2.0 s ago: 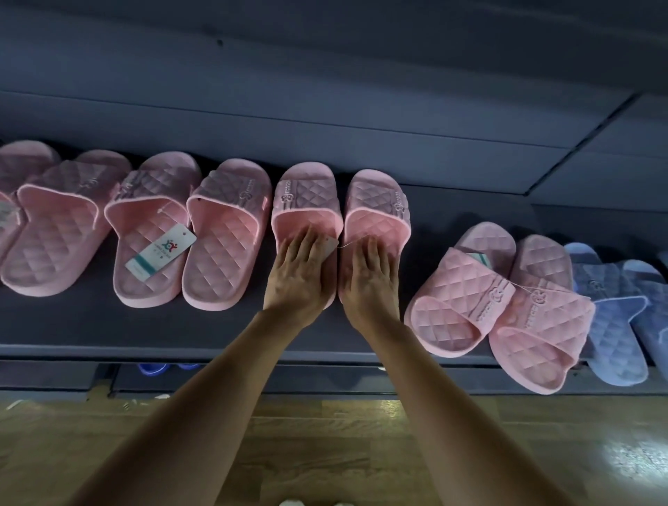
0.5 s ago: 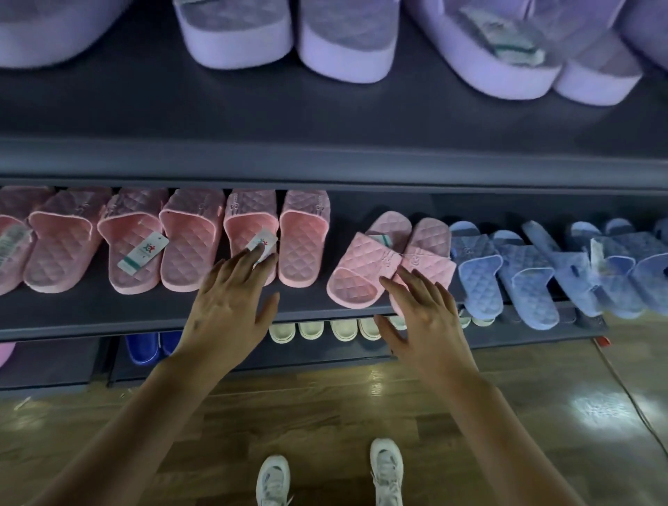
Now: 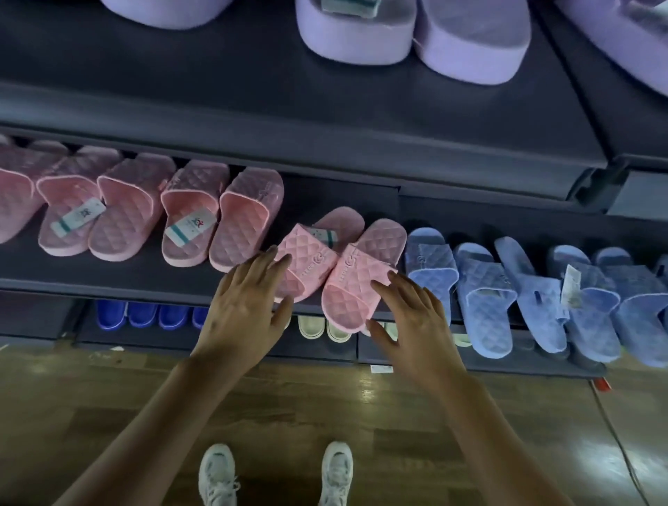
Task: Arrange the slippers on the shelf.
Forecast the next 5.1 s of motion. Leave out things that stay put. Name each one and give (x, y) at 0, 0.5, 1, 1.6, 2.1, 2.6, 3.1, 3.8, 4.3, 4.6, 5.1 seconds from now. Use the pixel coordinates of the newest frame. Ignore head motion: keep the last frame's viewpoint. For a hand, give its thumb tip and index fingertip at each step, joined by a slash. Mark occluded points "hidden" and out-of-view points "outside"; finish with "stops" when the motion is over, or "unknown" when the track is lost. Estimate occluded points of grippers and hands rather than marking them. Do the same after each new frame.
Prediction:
pink quilted slipper with tag: (312, 254) (312, 254) (316, 250) (313, 269) (329, 264) (326, 279) (300, 277) (303, 270) stops
pink quilted slipper: (362, 275) (362, 275) (362, 278) (373, 284) (393, 293) (403, 289) (384, 295) (379, 296) (391, 299) (418, 303) (417, 278)
left hand: (285, 301)/(284, 262) (301, 305)/(296, 271) (320, 291)/(286, 235) (299, 305)/(290, 244) (307, 272)/(323, 233) (316, 281)/(316, 233) (297, 267)/(316, 237) (382, 311)/(364, 263) (390, 294)/(385, 284) (387, 260)/(387, 268) (364, 266)/(358, 237)
right hand: (369, 318)/(374, 290) (377, 313)/(384, 278) (364, 288)/(378, 265) (384, 263)/(381, 262) (411, 267)/(409, 264) (416, 263)/(412, 263) (400, 270)/(397, 270) (374, 271)/(370, 260) (413, 313)/(426, 305) (438, 331)/(446, 313) (423, 313)/(426, 282)

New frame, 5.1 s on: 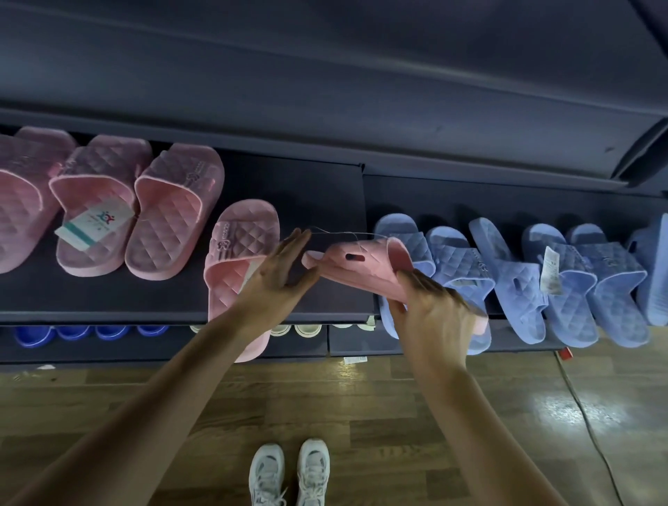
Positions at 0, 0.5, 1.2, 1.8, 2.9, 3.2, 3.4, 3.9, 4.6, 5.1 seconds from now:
pink quilted slipper with tag: (240, 272) (240, 272) (238, 276) (243, 278) (242, 266) (243, 267) (244, 267) (243, 268) (254, 221) (256, 210)
pink quilted slipper: (384, 274) (355, 283) (358, 283) (325, 268) (312, 268) (311, 268) (311, 268) (312, 268) (319, 226) (319, 214)
left hand: (320, 263)/(311, 227) (284, 267)/(297, 248) (301, 247)/(305, 240) (257, 266)/(269, 262) (260, 287)/(257, 264) (269, 282)/(257, 266) (273, 273)/(264, 261) (249, 297)/(257, 275) (270, 239)/(271, 217) (270, 231)/(273, 215)
right hand: (393, 316)/(395, 279) (351, 321)/(354, 291) (339, 308)/(350, 282) (294, 285)/(293, 260) (283, 314)/(301, 280) (284, 312)/(297, 277) (285, 313)/(296, 277) (289, 312)/(300, 285) (299, 260)/(311, 227) (301, 238)/(311, 213)

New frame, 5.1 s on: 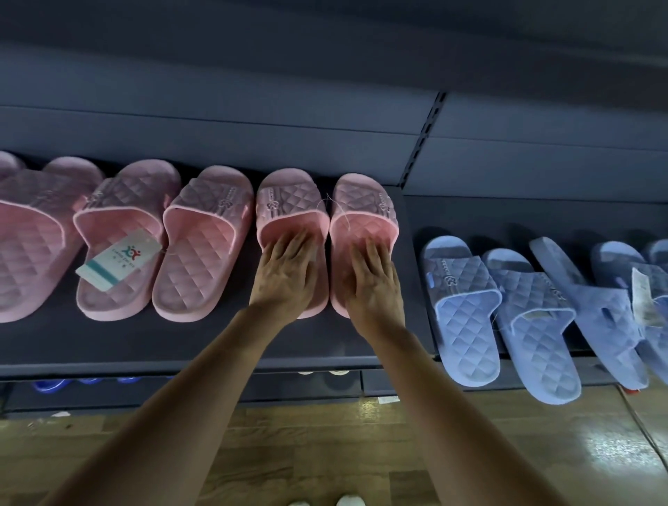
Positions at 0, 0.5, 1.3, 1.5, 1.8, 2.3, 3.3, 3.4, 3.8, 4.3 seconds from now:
blue quilted slipper: (461, 308) (461, 308) (461, 308) (461, 308) (461, 308) (461, 308) (473, 305) (473, 305) (457, 302) (453, 286)
blue quilted slipper with tag: (531, 323) (531, 323) (531, 323) (531, 323) (531, 323) (531, 323) (536, 320) (537, 320) (529, 322) (524, 285)
left hand: (311, 261)/(311, 242) (322, 262)/(322, 244) (351, 296)/(345, 254) (419, 319)/(401, 288) (492, 343)/(474, 305) (502, 361)/(490, 327) (514, 370)/(482, 340) (513, 369)/(481, 340) (481, 347)/(460, 324) (484, 316)/(459, 292)
right hand: (348, 268)/(353, 239) (353, 266)/(362, 237) (408, 330)/(412, 296) (478, 363)/(477, 324) (549, 366)/(544, 327) (560, 361)/(549, 326) (539, 356)/(540, 344) (534, 366)/(538, 358) (538, 346)/(520, 326) (521, 306)/(515, 280)

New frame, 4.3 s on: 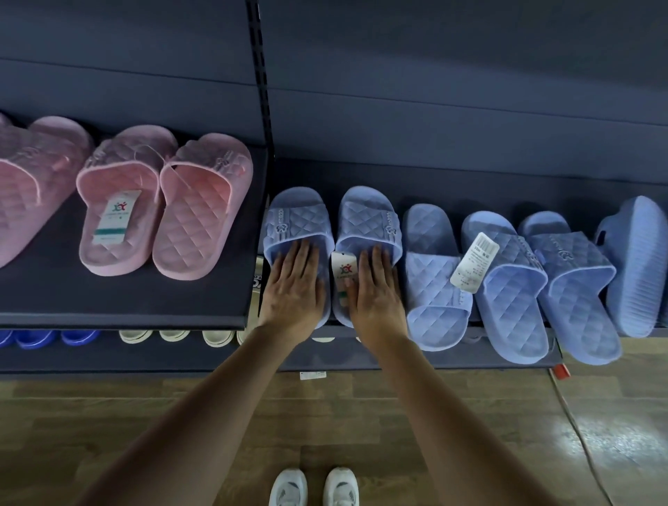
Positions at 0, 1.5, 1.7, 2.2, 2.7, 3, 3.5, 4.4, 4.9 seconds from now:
blue quilted slipper: (297, 250) (300, 208) stops
blue quilted slipper with tag: (367, 250) (365, 206) stops
blue quilted slipper: (435, 278) (435, 278) (435, 278) (435, 278) (435, 278) (435, 278) (434, 271) (462, 289) (456, 300)
left hand: (319, 280)/(310, 258) (319, 254)/(315, 224) (322, 261)/(316, 229) (380, 276)/(355, 237) (543, 289)/(485, 251) (546, 289)/(510, 257) (474, 288)/(451, 236) (459, 267)/(461, 269) (461, 267)/(475, 270)
right hand: (349, 270)/(368, 246) (370, 262)/(381, 236) (415, 301)/(424, 270) (556, 356)/(550, 316) (630, 331)/(601, 295) (619, 326)/(589, 295) (565, 316)/(545, 293) (521, 333)/(531, 284) (501, 337)/(512, 285)

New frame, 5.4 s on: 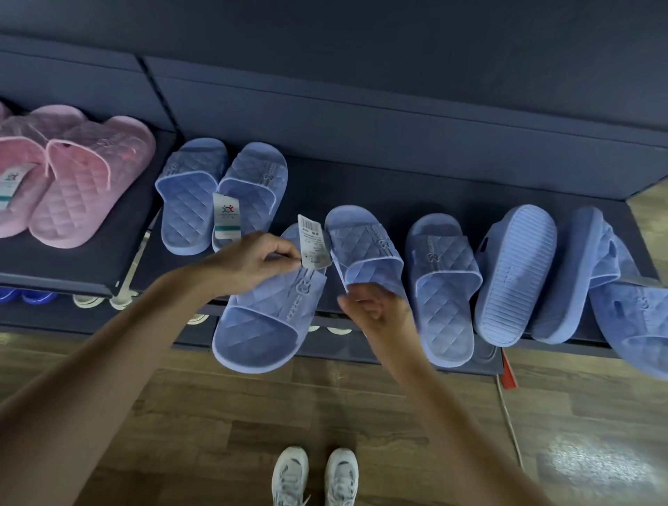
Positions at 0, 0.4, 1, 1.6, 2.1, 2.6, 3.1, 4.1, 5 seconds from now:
blue quilted slipper: (273, 300) (266, 308) (240, 301) (256, 278) (259, 277) (280, 291) (306, 275) (310, 274) (314, 248)
blue quilted slipper with tag: (366, 266) (366, 266) (366, 266) (366, 266) (366, 266) (367, 268) (371, 263) (374, 257) (375, 252)
left hand: (300, 266)/(308, 269) (279, 254)/(275, 235) (201, 289)/(201, 275) (230, 207)/(234, 206) (253, 261)/(256, 253) (276, 265)/(275, 266) (293, 241)/(289, 250) (330, 278)/(320, 260) (326, 280)/(323, 255)
right hand: (338, 298)/(342, 291) (294, 287)/(296, 288) (296, 298)/(306, 295) (283, 287)/(298, 282) (348, 275)/(360, 255) (347, 317)/(359, 287) (365, 287)/(366, 296) (356, 297)/(362, 270) (350, 285)/(360, 265)

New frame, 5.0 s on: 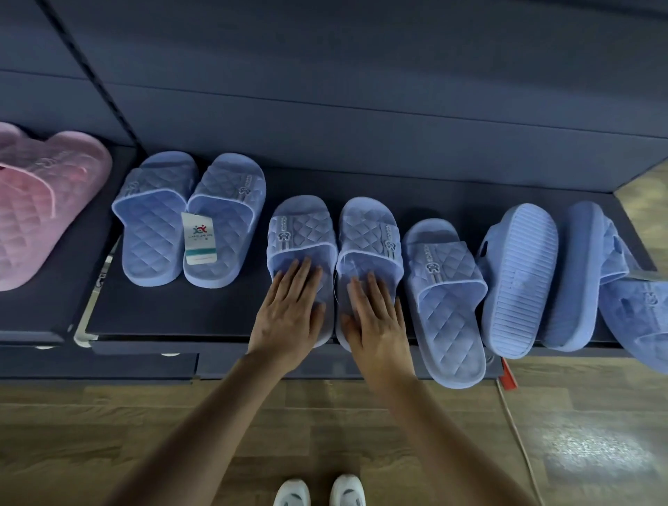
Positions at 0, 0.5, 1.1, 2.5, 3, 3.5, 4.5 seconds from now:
blue quilted slipper: (302, 266) (296, 227) stops
blue quilted slipper with tag: (369, 266) (359, 225) stops
blue quilted slipper: (519, 280) (519, 280) (519, 280) (519, 280) (518, 266) (500, 278) (501, 309)
left hand: (318, 302)/(313, 272) (314, 253)/(308, 223) (314, 274)/(312, 240) (518, 369)/(515, 295) (552, 320)/(532, 260) (508, 330)/(502, 312) (467, 347)/(447, 314)
right hand: (346, 306)/(354, 282) (339, 263)/(344, 230) (334, 287)/(348, 248) (600, 373)/(598, 331) (604, 367)/(600, 322) (560, 326)/(563, 286) (539, 320)/(541, 280)

